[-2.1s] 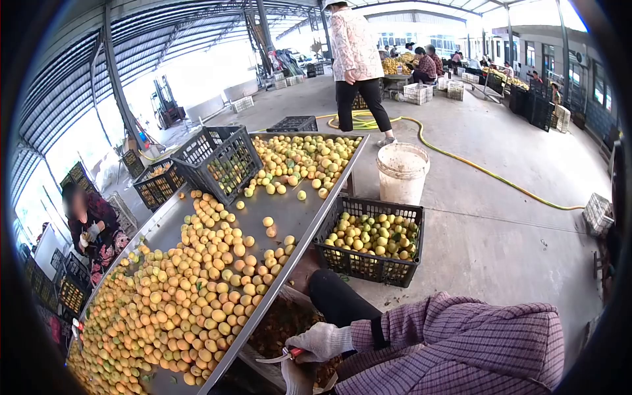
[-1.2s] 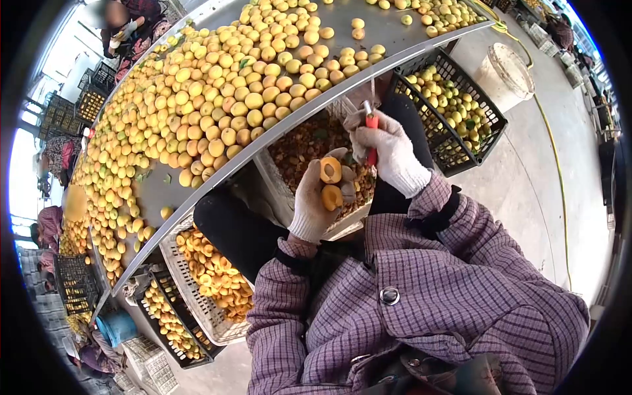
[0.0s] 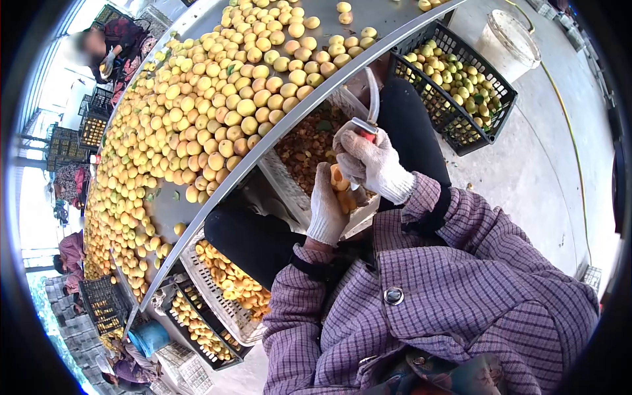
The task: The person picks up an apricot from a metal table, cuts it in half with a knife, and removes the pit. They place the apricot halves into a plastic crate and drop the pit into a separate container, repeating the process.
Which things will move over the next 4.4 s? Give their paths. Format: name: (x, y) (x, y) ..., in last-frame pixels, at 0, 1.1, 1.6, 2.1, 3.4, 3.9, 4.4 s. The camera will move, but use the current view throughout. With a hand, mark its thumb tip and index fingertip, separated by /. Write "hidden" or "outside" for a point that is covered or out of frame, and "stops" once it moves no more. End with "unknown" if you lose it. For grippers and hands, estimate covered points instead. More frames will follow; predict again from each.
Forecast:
red-handled curved knife: (368, 123) (353, 140) (348, 148) (343, 154) (327, 169) (326, 166) (329, 170)
orange-yellow apricot: (342, 186) (187, 246) hidden hidden hidden hidden hidden
left hand: (342, 182)/(336, 159) (191, 239)/(185, 237) (209, 170)/(201, 166) (212, 170)/(201, 169) (307, 172)/(308, 152) (309, 165)/(323, 156) (311, 161)/(323, 154)
right hand: (342, 136)/(342, 145) (348, 157)/(352, 151) (347, 161)/(354, 157) (344, 168)/(349, 166) (334, 185)/(335, 189) (333, 181)/(341, 186) (336, 181)/(343, 183)

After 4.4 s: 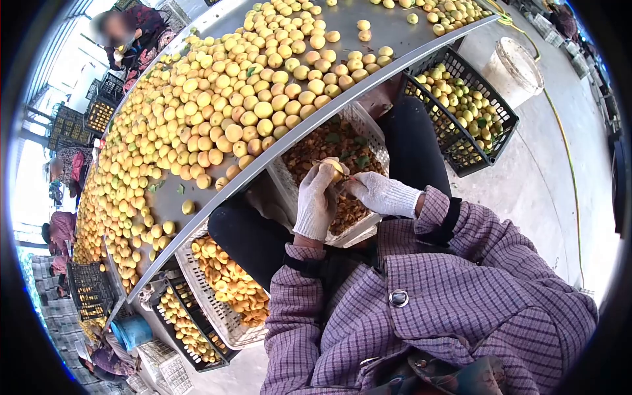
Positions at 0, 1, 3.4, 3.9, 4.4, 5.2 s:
red-handled curved knife: (342, 176) (346, 182) (336, 185) (353, 146) (333, 176) (380, 145)
yellow apricot: (332, 169) (339, 177) hidden (341, 174) (335, 194) (365, 204)
left hand: (327, 164)/(338, 159) (325, 164)/(347, 165) (327, 172)/(350, 170) (335, 178)/(343, 166) (312, 169)/(334, 160) (372, 187)/(371, 178)
right hand: (349, 186)/(354, 190) (348, 190)/(352, 190) (344, 200)/(351, 179) (345, 156)/(342, 163) (339, 186)/(337, 175) (355, 149)/(356, 160)

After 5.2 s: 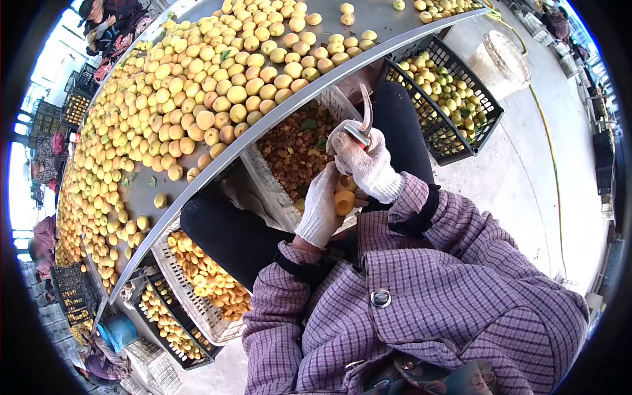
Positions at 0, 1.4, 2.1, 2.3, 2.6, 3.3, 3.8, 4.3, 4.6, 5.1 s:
red-handled curved knife: (362, 131) (363, 109) (329, 145) (329, 146) (326, 147) (329, 148) (336, 142) (331, 151) (332, 152) (336, 151)
yellow apricot: (345, 195) (340, 190) (326, 174) (323, 162) (308, 169) (270, 186) (241, 200) hidden hidden hidden
left hand: (352, 176)/(351, 167) (325, 159)/(340, 156) (307, 160)/(316, 147) (317, 164)/(314, 150) (320, 165)/(320, 152) (324, 153)/(324, 146) (223, 189)/(223, 176) (212, 103)/(205, 97) (244, 92)/(238, 85) (245, 100)/(238, 93)
right hand: (335, 135)/(335, 147) (339, 117)/(339, 131) (324, 169)/(337, 154) (321, 170)/(334, 161) (322, 169)/(330, 159) (329, 167)/(330, 160) (326, 163)/(338, 152) (328, 163)/(333, 162) (331, 165)/(338, 166) (334, 165)/(338, 167)

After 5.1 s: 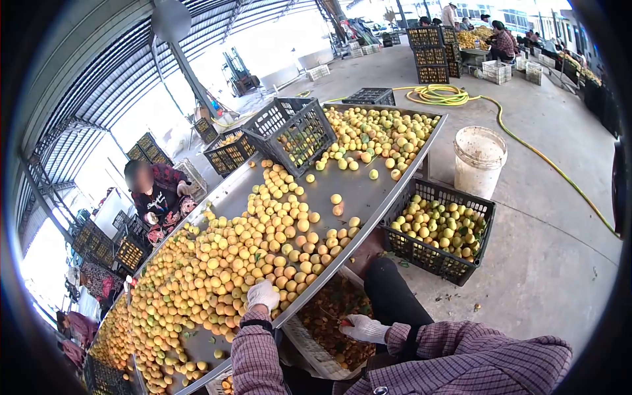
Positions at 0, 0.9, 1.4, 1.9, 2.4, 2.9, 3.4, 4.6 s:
pale yellow apricot: hidden (316, 323) (324, 329) (323, 328) (312, 322) (317, 324) (322, 323) (330, 322)
left hand: (275, 293)/(270, 287) (316, 328)/(311, 311) (328, 335)/(324, 319) (326, 330)/(323, 319) (308, 328)/(314, 310) (313, 328)/(321, 313) (314, 322)/(327, 312) (325, 321)/(333, 313)
right hand: (339, 330)/(346, 329) (332, 323)/(333, 331) (334, 331)/(341, 330) (335, 327)/(343, 320) (332, 334)/(338, 335) (339, 335)/(346, 337) (338, 335)/(344, 335) (340, 331)/(352, 335)

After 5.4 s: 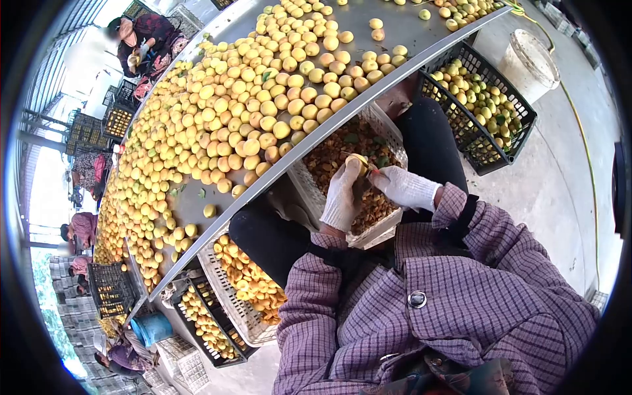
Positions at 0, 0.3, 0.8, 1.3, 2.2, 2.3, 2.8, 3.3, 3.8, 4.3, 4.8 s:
red-handled curved knife: (369, 169) (369, 172) (374, 174) (368, 178) (369, 191) (372, 194) (358, 175) (371, 202) (350, 188) (377, 125) (386, 121)
pale yellow apricot: (357, 165) (360, 165) (365, 168) (362, 169) (383, 191) (380, 196) hidden hidden hidden (348, 185) (360, 187)
left hand: (350, 160)/(365, 157) (356, 161)/(368, 157) (356, 161)/(372, 162) (347, 161)/(370, 167) (368, 167)/(385, 168) (367, 168)/(387, 170) (345, 169)/(363, 164) (363, 166)/(389, 173) (338, 173)/(351, 170) (330, 167)/(352, 169) (336, 166)/(372, 173)
right hand: (373, 178)/(381, 188) (371, 184)/(381, 191) (373, 184)/(381, 191) (369, 189)/(379, 192) (383, 205)/(390, 176) (382, 204)/(389, 178) (360, 192)/(365, 176) (379, 208)/(379, 184) (352, 202)/(351, 182) (368, 132)/(359, 149) (371, 135)/(363, 131)

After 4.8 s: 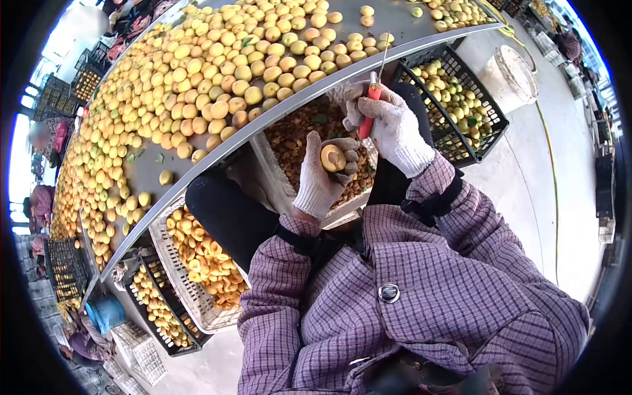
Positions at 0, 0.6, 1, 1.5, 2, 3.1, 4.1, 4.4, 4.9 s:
red-handled curved knife: (375, 87) (375, 113) (376, 109) (375, 104) (373, 108) (343, 136) (337, 135) (310, 123) (340, 105)
pale yellow apricot: (333, 158) (345, 169) (340, 163) (342, 169) (341, 160) (317, 142) hidden hidden hidden
orange apricot: (185, 150) (185, 150) (185, 150) (185, 150) (185, 150) (185, 150) (161, 136) (221, 113) (322, 119)
left hand: (310, 133)/(347, 144) (321, 138)/(344, 144) (324, 137)/(342, 142) (318, 142)/(336, 142) (320, 136)/(343, 139) (293, 120)/(320, 125) (160, 132)/(161, 133) (213, 113)/(215, 102) (312, 111)/(323, 105)
right hand: (358, 98)/(348, 94) (351, 107)/(347, 119) (351, 104)/(347, 119) (350, 98)/(350, 116) (349, 101)/(346, 118) (334, 154)/(329, 147) (340, 146)/(341, 142) (314, 135)/(309, 131) (341, 112)/(335, 121)

